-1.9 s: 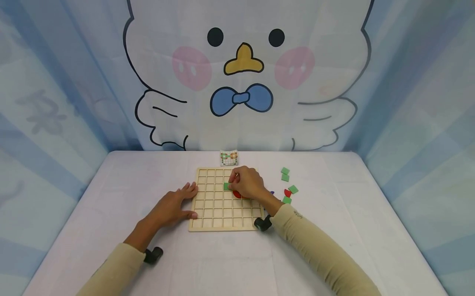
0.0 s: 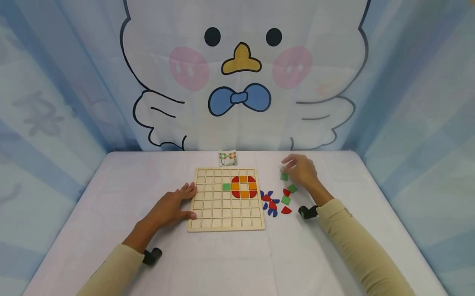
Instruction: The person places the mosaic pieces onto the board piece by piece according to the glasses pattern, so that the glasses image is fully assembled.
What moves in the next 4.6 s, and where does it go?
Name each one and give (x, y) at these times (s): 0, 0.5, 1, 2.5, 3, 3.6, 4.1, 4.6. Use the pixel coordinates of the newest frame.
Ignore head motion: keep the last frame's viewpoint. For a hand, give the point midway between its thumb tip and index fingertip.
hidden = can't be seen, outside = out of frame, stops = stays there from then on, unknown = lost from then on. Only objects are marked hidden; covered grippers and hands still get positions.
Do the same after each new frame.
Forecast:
green square tile: (284, 170) (283, 170) (278, 171) (228, 181) (219, 185) stops
right hand: (284, 166) (284, 167) (279, 169) (231, 179) (222, 183) (220, 186) (234, 181) (257, 181)

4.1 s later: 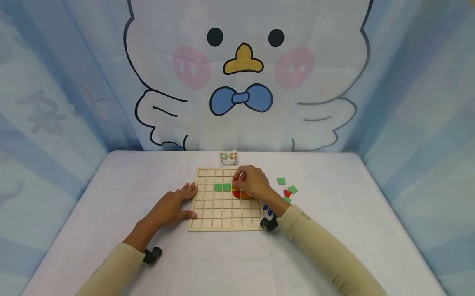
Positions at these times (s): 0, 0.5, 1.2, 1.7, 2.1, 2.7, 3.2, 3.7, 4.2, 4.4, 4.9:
red quarter-circle tile: (267, 198) (267, 198) (267, 197) (267, 196) (261, 189) (245, 184) (232, 180) (223, 177) (218, 178) stops
right hand: (235, 181) (258, 181) (267, 196) (267, 196) (261, 189) (245, 183) (234, 180) (227, 178) (220, 177) stops

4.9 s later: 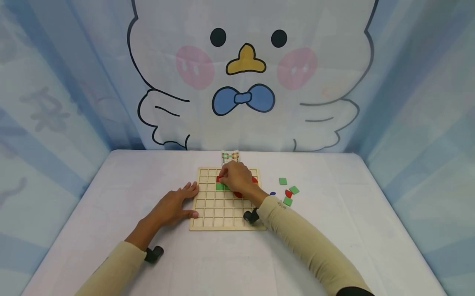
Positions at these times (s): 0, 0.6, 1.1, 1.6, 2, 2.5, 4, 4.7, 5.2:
green square tile: (283, 181) (283, 181) (282, 181) (282, 180) (281, 181) (263, 178) (213, 176) stops
right hand: (221, 178) (238, 176) (265, 175) (283, 178) (281, 180) (266, 176) (217, 174) (214, 178) (221, 179)

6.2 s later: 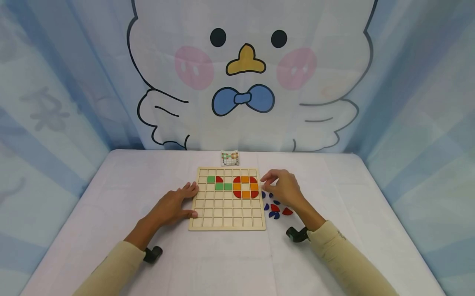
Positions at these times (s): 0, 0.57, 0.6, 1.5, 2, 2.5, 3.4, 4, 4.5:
red quarter-circle tile: (288, 194) (287, 194) (287, 194) (286, 194) (281, 191) (257, 185) (217, 180) (203, 178) (202, 179)
right hand: (263, 183) (286, 186) (286, 187) (286, 192) (280, 188) (258, 182) (220, 177) (206, 176) (207, 178)

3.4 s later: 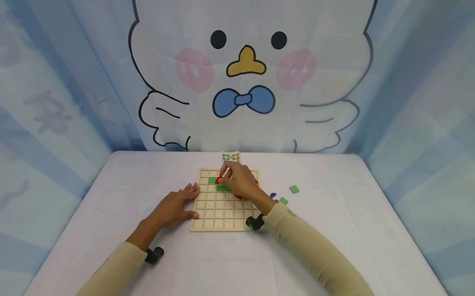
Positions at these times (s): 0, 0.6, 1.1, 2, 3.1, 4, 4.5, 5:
red quarter-circle tile: (218, 181) (204, 179) stops
green square tile: (294, 189) (294, 189) (294, 189) (294, 189) (293, 188) (287, 191) (262, 186) (238, 185)
right hand: (221, 178) (207, 177) (208, 179) (231, 177) (292, 183) (288, 188) (266, 182) (241, 180)

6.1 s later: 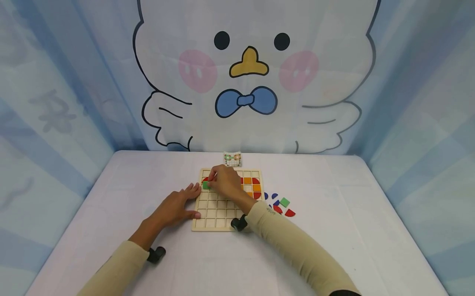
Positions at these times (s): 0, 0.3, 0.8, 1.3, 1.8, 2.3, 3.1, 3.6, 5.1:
red quarter-circle tile: (278, 210) (278, 210) (278, 210) (278, 210) (278, 210) (278, 210) (274, 207) (266, 202) (212, 195)
right hand: (210, 182) (209, 183) (210, 185) (230, 184) (257, 185) (276, 197) (275, 207) (268, 202) (215, 192)

